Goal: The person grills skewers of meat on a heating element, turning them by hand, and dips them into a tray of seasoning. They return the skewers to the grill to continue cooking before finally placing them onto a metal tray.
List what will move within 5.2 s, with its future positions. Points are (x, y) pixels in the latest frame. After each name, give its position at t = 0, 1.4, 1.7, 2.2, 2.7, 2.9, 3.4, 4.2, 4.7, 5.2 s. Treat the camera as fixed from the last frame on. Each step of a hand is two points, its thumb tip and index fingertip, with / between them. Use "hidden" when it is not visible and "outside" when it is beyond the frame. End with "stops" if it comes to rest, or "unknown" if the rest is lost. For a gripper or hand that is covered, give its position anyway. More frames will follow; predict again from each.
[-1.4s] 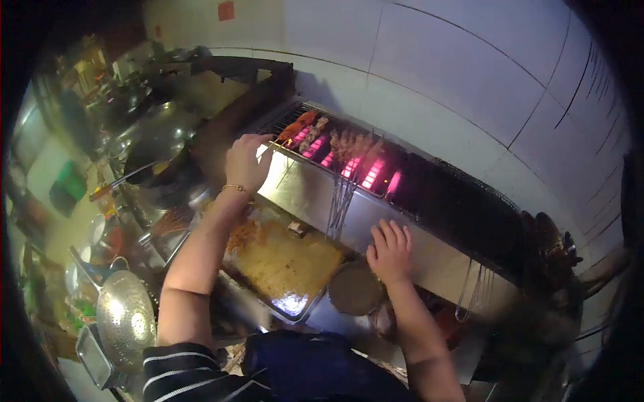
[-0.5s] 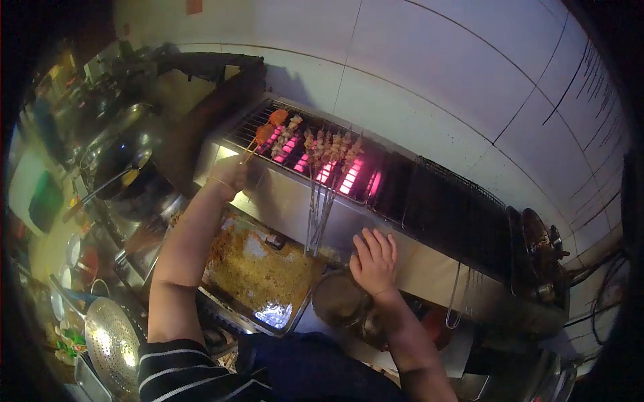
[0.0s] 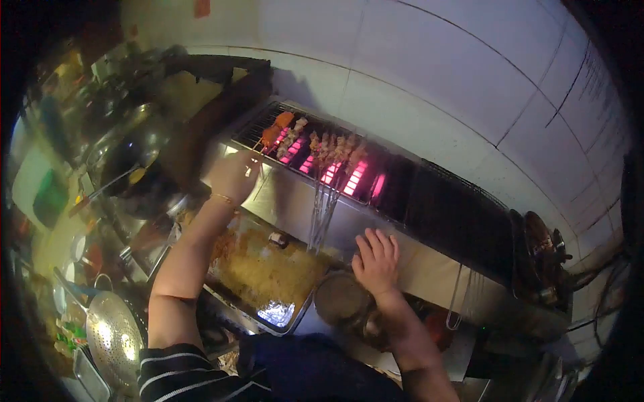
left hand: (258, 165)/(255, 157) (271, 227)/(280, 236) (298, 210)/(295, 206) (324, 212)/(319, 209) (317, 208)/(304, 198) (296, 195)/(289, 194) (330, 204)/(346, 206) (314, 205)/(329, 207) (301, 204)/(317, 207) (264, 188)/(259, 176)

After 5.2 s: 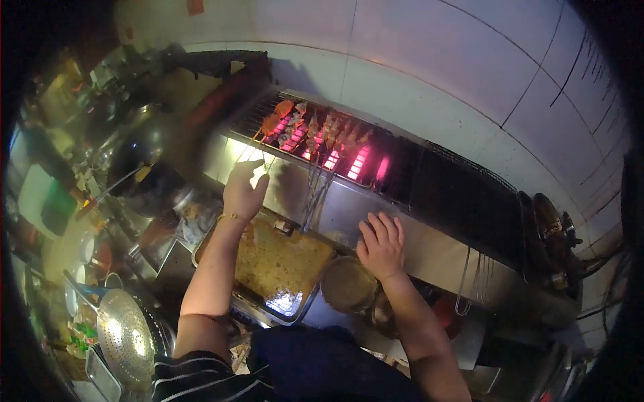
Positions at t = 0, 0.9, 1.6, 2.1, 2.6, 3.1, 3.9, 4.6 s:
left hand: (265, 176)/(259, 165) (274, 166)/(282, 169) (251, 153)/(247, 141) (236, 138)/(251, 142) (222, 239)/(226, 243) (206, 313)/(198, 306) (224, 336)/(221, 335) (225, 337)/(222, 335)

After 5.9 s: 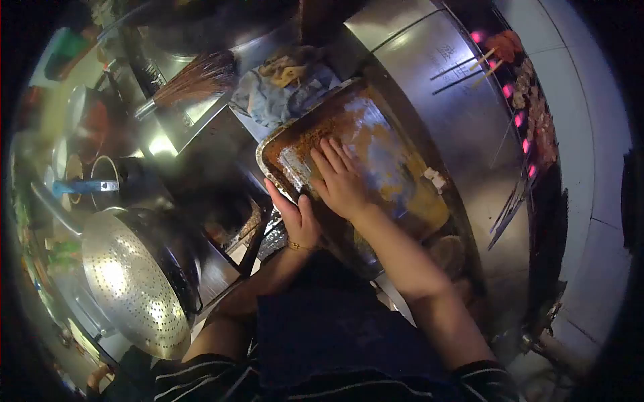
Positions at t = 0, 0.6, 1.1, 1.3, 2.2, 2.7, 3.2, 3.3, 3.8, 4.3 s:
orange chicken wings on double bamboo skewer: (503, 45) (503, 45) (503, 45) (503, 45) (361, 157) (346, 204) (349, 197) (351, 200) (357, 198) (311, 146)
left hand: (303, 197)/(270, 178) (300, 198)/(267, 179) (300, 190)/(266, 166) (476, 124)/(493, 83) (331, 228)/(344, 236) (320, 250)/(343, 260) (326, 246)/(345, 255) (331, 248)/(349, 259) (337, 252)/(342, 249) (293, 231)/(295, 218)
right hand: (315, 182)/(319, 149) (308, 200)/(299, 183) (371, 181)/(370, 186) (392, 208)/(382, 213) (419, 233)/(413, 241) (387, 198)/(382, 193) (396, 191)/(386, 180) (396, 190)/(387, 180) (404, 198)/(397, 185) (403, 240)/(414, 206)

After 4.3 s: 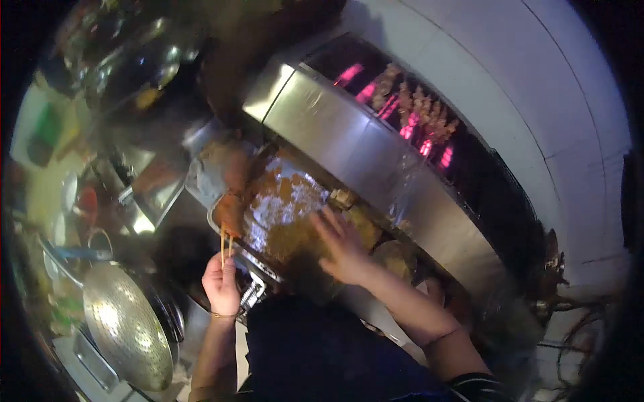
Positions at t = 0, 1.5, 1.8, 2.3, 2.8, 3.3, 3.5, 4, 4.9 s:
orange chicken wings on double bamboo skewer: (232, 196) (347, 62) stops
bunch of metal meat skewers: (426, 113) (426, 113) (426, 113) (426, 113) (422, 107) (452, 102) (446, 113) (432, 111) (426, 114)
left hand: (232, 256)/(233, 248) (378, 120)/(378, 122) (363, 123)/(371, 128) (406, 163)/(406, 167) (407, 166)/(393, 156) (446, 177)/(459, 181) (441, 173)/(461, 177) (414, 179)/(427, 183) (380, 137)/(391, 137)
right hand: (325, 250)/(321, 219) (384, 286)/(379, 280) (381, 287)/(377, 280) (389, 290)/(385, 282) (395, 303)/(391, 295) (409, 309)/(404, 302) (400, 303)/(395, 295) (389, 291)/(387, 280) (389, 288)/(388, 279)

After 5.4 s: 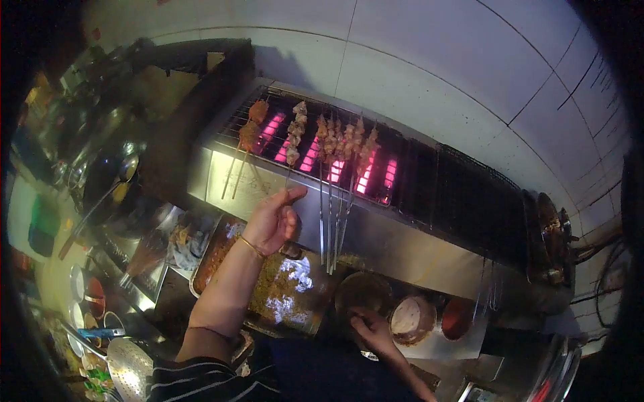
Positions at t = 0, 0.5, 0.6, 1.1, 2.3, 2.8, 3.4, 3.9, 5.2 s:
left hand: (283, 189)/(303, 191) (256, 257)/(265, 252) (239, 258)/(243, 248) (241, 187)/(231, 163) (257, 291)/(259, 288) (305, 351)/(305, 343) (287, 386)/(285, 381) (269, 321)/(268, 311) (221, 168)/(233, 163)
right hand: (352, 321)/(353, 310) (395, 262)/(397, 249) (392, 257)/(393, 241) (389, 260)/(392, 245) (389, 259)/(391, 244) (385, 261)/(385, 247) (385, 267)/(384, 253) (383, 269)/(377, 255) (383, 261)/(374, 251)

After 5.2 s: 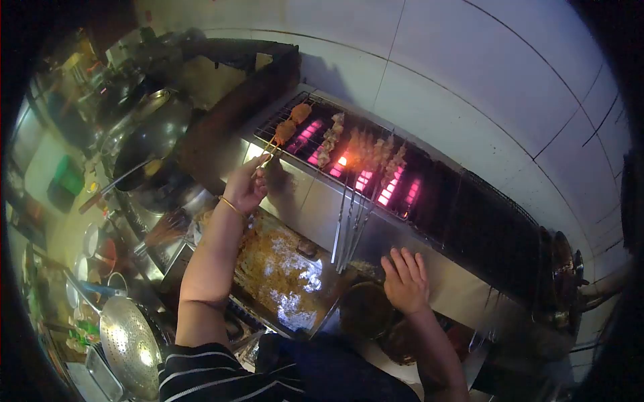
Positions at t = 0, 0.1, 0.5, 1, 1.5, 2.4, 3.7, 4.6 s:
orange chicken wings on double bamboo skewer: (292, 124) (292, 124) (297, 120) (308, 129) (307, 128) (307, 128) (307, 128) hidden
single skewer of pale meat: (330, 140) (330, 140) (330, 140) (330, 140) (330, 140) (335, 142) (352, 156) hidden
bunch of metal meat skewers: (373, 156) (373, 156) (373, 156) (373, 156) (373, 156) (373, 156) (376, 154) (395, 150)
left hand: (255, 159)/(268, 157) (256, 159)/(267, 157) (265, 157)/(270, 153) (286, 171)/(281, 159) (315, 197)/(315, 180) (314, 188)/(318, 190) (364, 223)/(352, 215) (389, 228)/(411, 231)
right hand: (393, 272)/(386, 261) (393, 272)/(386, 260) (393, 273)/(387, 260) (393, 274)/(387, 260) (394, 275)/(389, 261) (394, 276)/(391, 262) (404, 287)/(405, 274) (398, 281)/(397, 268)

